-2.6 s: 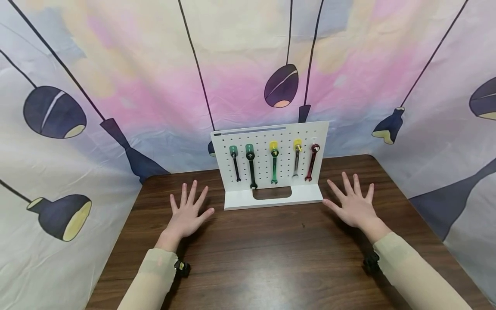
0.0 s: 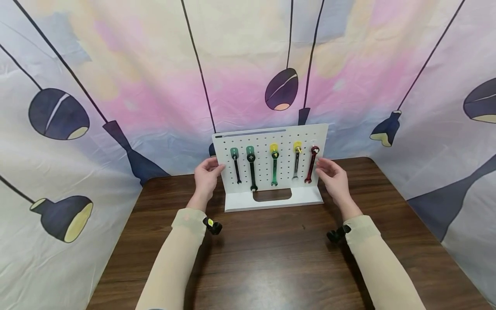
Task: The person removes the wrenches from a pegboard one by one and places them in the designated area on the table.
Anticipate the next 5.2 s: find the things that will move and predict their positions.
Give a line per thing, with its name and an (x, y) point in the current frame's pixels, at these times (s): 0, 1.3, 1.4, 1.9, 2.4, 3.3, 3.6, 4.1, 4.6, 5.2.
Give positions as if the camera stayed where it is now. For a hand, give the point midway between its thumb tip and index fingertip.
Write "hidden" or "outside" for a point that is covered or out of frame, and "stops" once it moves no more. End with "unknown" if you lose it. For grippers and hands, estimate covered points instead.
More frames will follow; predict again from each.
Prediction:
red wrench: (312, 164) (312, 167) (313, 168) (315, 171) (316, 173) (318, 175) (319, 176) (317, 175) (306, 185) (274, 209)
right hand: (312, 164) (306, 165) (306, 165) (308, 170) (310, 171) (312, 174) (312, 174) (310, 173) (299, 185) (266, 206)

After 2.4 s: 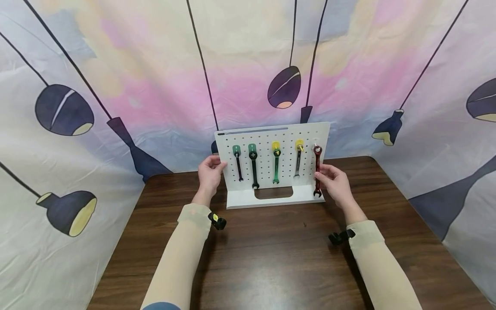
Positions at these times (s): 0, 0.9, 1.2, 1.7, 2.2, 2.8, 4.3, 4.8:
red wrench: (318, 171) (320, 174) (321, 174) (319, 173) (308, 183) (275, 207) (240, 238) (240, 239)
right hand: (311, 170) (313, 173) (314, 172) (312, 172) (300, 183) (268, 204) (231, 235) (232, 238)

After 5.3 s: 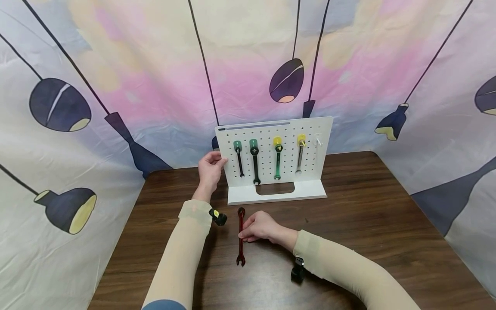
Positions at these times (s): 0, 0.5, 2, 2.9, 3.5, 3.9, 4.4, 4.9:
right hand: (234, 236) (236, 237) (257, 210) (287, 177) (298, 159) (298, 155) stops

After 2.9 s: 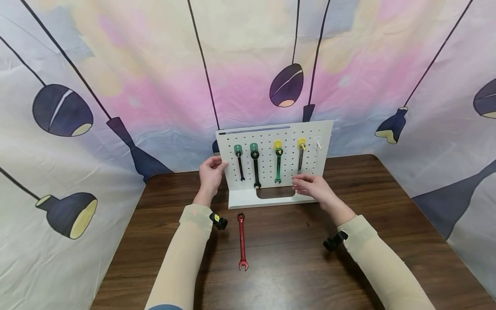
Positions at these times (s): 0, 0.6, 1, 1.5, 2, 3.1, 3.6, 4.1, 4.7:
silver wrench: (301, 160) (301, 160) (301, 160) (298, 160) (299, 162) (302, 167) (304, 170) (305, 173) (308, 175)
right hand: (288, 180) (299, 162) (298, 158) (295, 158) (295, 158) (295, 165) (297, 168) (298, 171) (301, 173)

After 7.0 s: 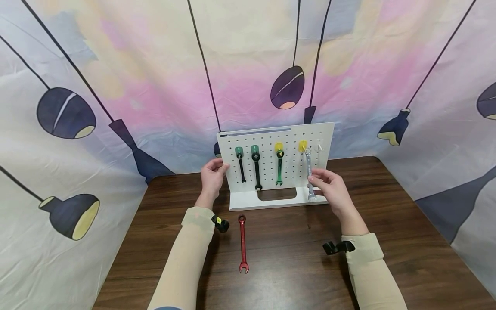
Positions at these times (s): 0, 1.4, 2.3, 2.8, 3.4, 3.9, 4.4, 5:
silver wrench: (310, 176) (285, 206) (263, 229) (253, 237) (252, 239) stops
right hand: (304, 175) (278, 202) (256, 226) (245, 235) (244, 238) stops

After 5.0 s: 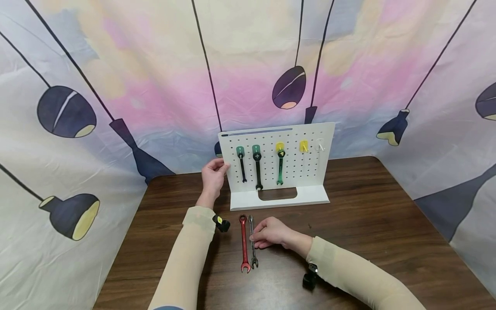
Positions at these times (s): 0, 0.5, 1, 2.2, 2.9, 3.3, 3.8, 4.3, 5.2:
right hand: (245, 239) (245, 240) (245, 240) (246, 240) (251, 230) (257, 219) (267, 205) (276, 194) (279, 178)

